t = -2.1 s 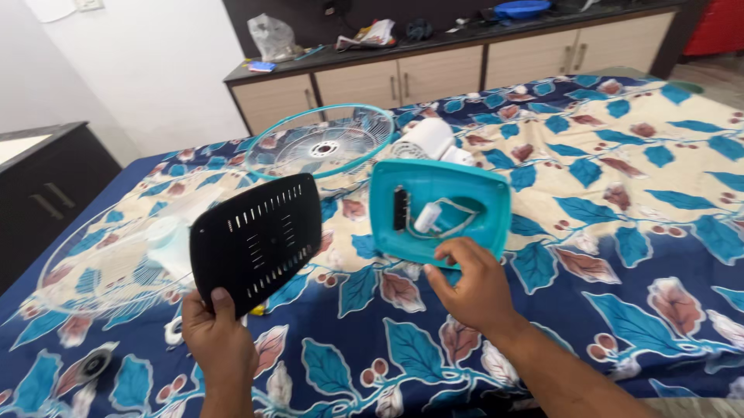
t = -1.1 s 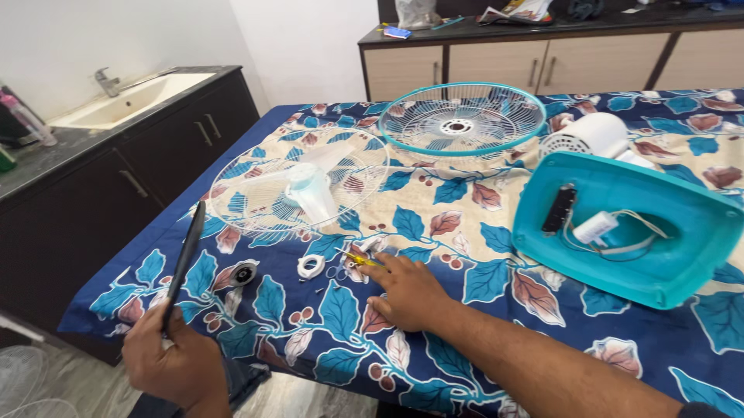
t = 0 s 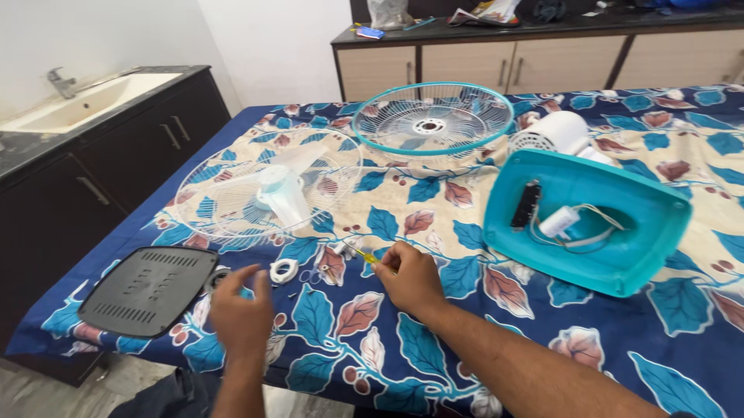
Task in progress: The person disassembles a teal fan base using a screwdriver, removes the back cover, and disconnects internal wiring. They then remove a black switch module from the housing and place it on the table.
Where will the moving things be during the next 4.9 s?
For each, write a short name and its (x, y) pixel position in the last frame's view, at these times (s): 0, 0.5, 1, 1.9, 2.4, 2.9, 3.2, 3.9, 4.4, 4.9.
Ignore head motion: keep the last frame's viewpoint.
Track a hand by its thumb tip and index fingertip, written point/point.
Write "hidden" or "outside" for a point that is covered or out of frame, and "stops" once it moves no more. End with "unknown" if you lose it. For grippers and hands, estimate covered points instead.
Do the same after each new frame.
yellow screwdriver: (366, 257) (425, 258) (485, 264) (516, 261) (520, 258) (522, 258) stops
left hand: (262, 270)/(253, 264) (456, 271)/(447, 258) (516, 275)/(518, 258) (538, 277)/(537, 258) (542, 275)/(540, 256) (542, 275)/(539, 258) (548, 269)/(542, 261) (551, 274)/(537, 283) (554, 271)/(542, 293) (552, 271)/(537, 290)
right hand: (375, 269)/(388, 267) (450, 277)/(454, 279) (586, 273)/(601, 264) (627, 251)/(636, 241) stops

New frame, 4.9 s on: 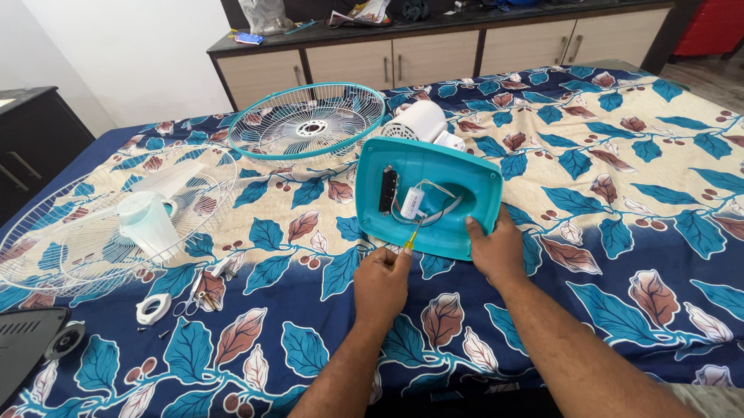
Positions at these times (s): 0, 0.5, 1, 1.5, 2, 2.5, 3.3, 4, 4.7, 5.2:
yellow screwdriver: (410, 243) (397, 240) (402, 241) (405, 246) (411, 239) (404, 245) (410, 237) (400, 238) (361, 222) (388, 238)
white cylindrical capacitor: (412, 203) (412, 203) (412, 203) (412, 203) (412, 203) (412, 203) (412, 203) (412, 203) (418, 202) (396, 242)
grey cable with thin wires: (435, 217) (435, 217) (435, 217) (435, 217) (435, 217) (435, 217) (435, 217) (435, 217) (450, 203) (431, 211)
left hand: (408, 249)/(400, 270) (400, 246)/(384, 239) (406, 245)/(392, 248) (412, 248)/(397, 247) (407, 253)/(395, 253) (408, 258)/(393, 251) (399, 250)/(385, 271) (392, 251)/(382, 242) (362, 235)/(360, 243) (395, 249)/(381, 237)
right hand: (469, 219)/(477, 205) (470, 220)/(479, 204) (471, 216)/(499, 206) (416, 227)/(401, 238) (424, 226)/(405, 233) (412, 227)/(396, 243) (410, 242)/(399, 240) (400, 246)/(387, 244) (421, 215)/(429, 219) (406, 241)/(408, 233)

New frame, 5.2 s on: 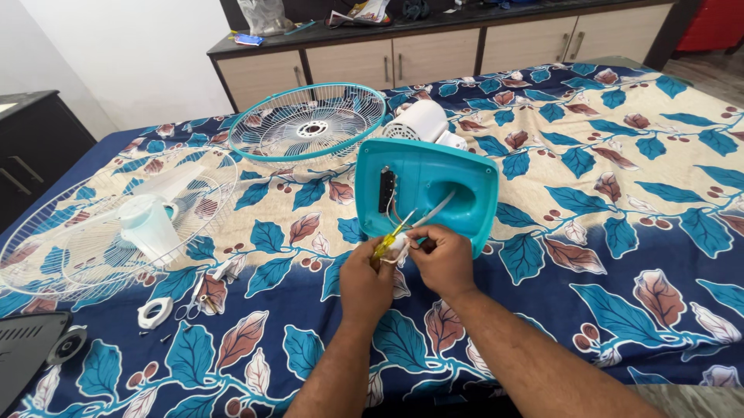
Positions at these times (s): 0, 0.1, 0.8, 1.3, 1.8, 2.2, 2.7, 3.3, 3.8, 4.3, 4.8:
yellow screwdriver: (387, 242) (382, 241) (321, 246) (336, 248) (294, 258) (304, 270) stops
white cylindrical capacitor: (396, 244) (394, 248) (356, 248) (347, 256) (336, 265) (340, 274) (334, 261) (337, 264) hidden hidden hidden
left hand: (395, 251)/(381, 239) (389, 249)/(379, 247) (335, 240)/(337, 249) (341, 259)/(329, 247) (300, 265)/(284, 263) (363, 263)/(354, 263) (380, 278)/(376, 272) (253, 279)/(249, 277) (382, 273)/(380, 259) (382, 267)/(381, 266) (377, 265)/(374, 262)
right hand: (407, 242)/(409, 234) (407, 243)/(408, 231) (398, 249)/(413, 246) (384, 277)/(394, 271) (379, 280)/(390, 275) (377, 277)/(383, 269) (375, 281)/(381, 260) (377, 269)/(387, 258) (385, 266)/(384, 257) stops

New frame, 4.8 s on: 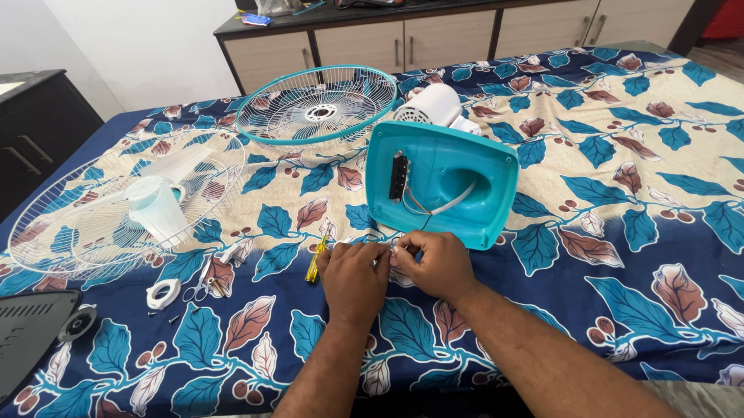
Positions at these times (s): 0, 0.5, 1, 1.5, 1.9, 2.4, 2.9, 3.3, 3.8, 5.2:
left hand: (387, 253)/(384, 250) (390, 249)/(388, 249) (393, 250)/(390, 250) (401, 253)/(401, 249) (398, 253)/(400, 250) (402, 254)/(402, 254) (404, 254)/(399, 253) (404, 256)/(400, 256) (409, 269)/(393, 227) (187, 315)/(185, 308)
right hand: (398, 252)/(399, 247) (403, 246)/(402, 246) (411, 233)/(409, 239) (411, 253)/(412, 252) (413, 254)/(411, 236) (408, 243)/(419, 251) (404, 248)/(413, 250) (417, 229)/(428, 250) (423, 229)/(422, 251) (248, 294)/(231, 282)

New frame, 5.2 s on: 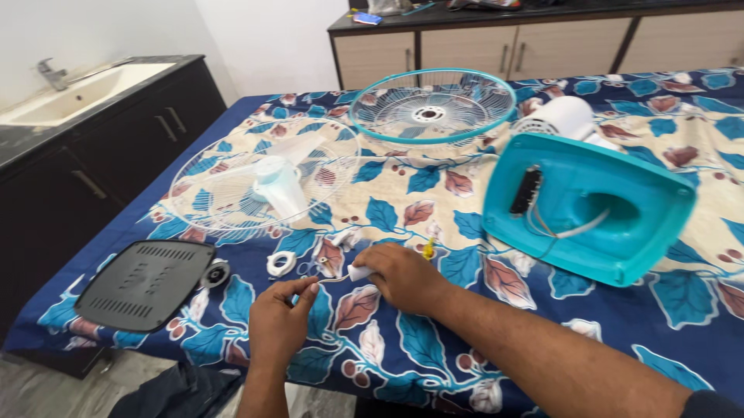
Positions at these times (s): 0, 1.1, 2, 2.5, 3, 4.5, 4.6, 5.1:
yellow screwdriver: (430, 246) (430, 246) (430, 246) (441, 247) (432, 234) (483, 244) (472, 243) (475, 248)
white cylindrical capacitor: (362, 272) (291, 249) (292, 244) stops
grey cable with thin wires: (578, 230) (578, 230) (578, 230) (578, 230) (578, 230) (598, 227) (588, 224) (620, 216)
left hand: (315, 288)/(312, 281) (281, 289)/(272, 286) (325, 257)/(317, 254) (460, 252)/(438, 225) (435, 243)/(432, 227) (485, 258)/(474, 237) (479, 256)/(468, 235) (525, 251)/(512, 238)
right hand: (372, 281)/(360, 267) (321, 274)/(306, 257) (450, 279)/(446, 271) (582, 254)/(594, 234) (613, 244)/(643, 227) (594, 227)/(606, 220) (574, 222)/(590, 212) (566, 206)/(568, 208)

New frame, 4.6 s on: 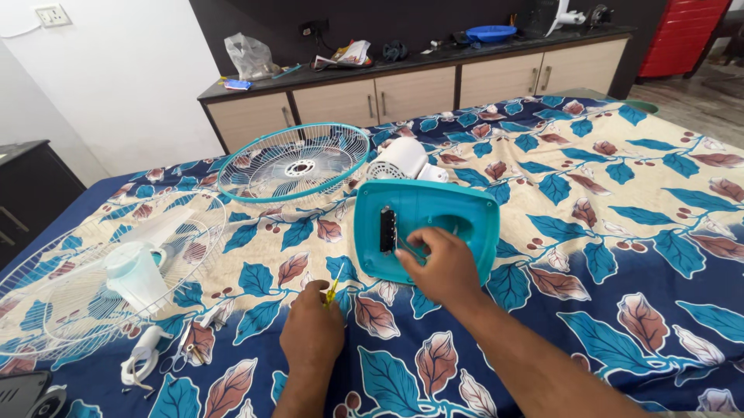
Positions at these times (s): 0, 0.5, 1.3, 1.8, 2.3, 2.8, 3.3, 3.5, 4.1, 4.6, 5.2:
yellow screwdriver: (332, 290) (336, 295) (342, 303) stops
grey cable with thin wires: (423, 248) (450, 234) (452, 230) (449, 235) (450, 233) (450, 235) (438, 248) (437, 246) (445, 237) stops
left hand: (337, 303)/(324, 285) (369, 289)/(358, 279) (396, 250)/(395, 247) (395, 250)/(395, 249) (397, 254)/(398, 252) (400, 258)/(397, 258) (404, 292)/(401, 289) (403, 291)/(401, 288) (394, 302)/(408, 300) stops
right hand: (399, 253)/(411, 241) (398, 238)/(403, 239) (399, 234)/(401, 235) (401, 228)/(404, 230) (397, 227)/(398, 226) (404, 235)/(403, 240) (416, 265)/(422, 271) (422, 260)/(427, 275) (415, 253)/(417, 248) (400, 243)/(401, 244) (395, 258)/(414, 272)

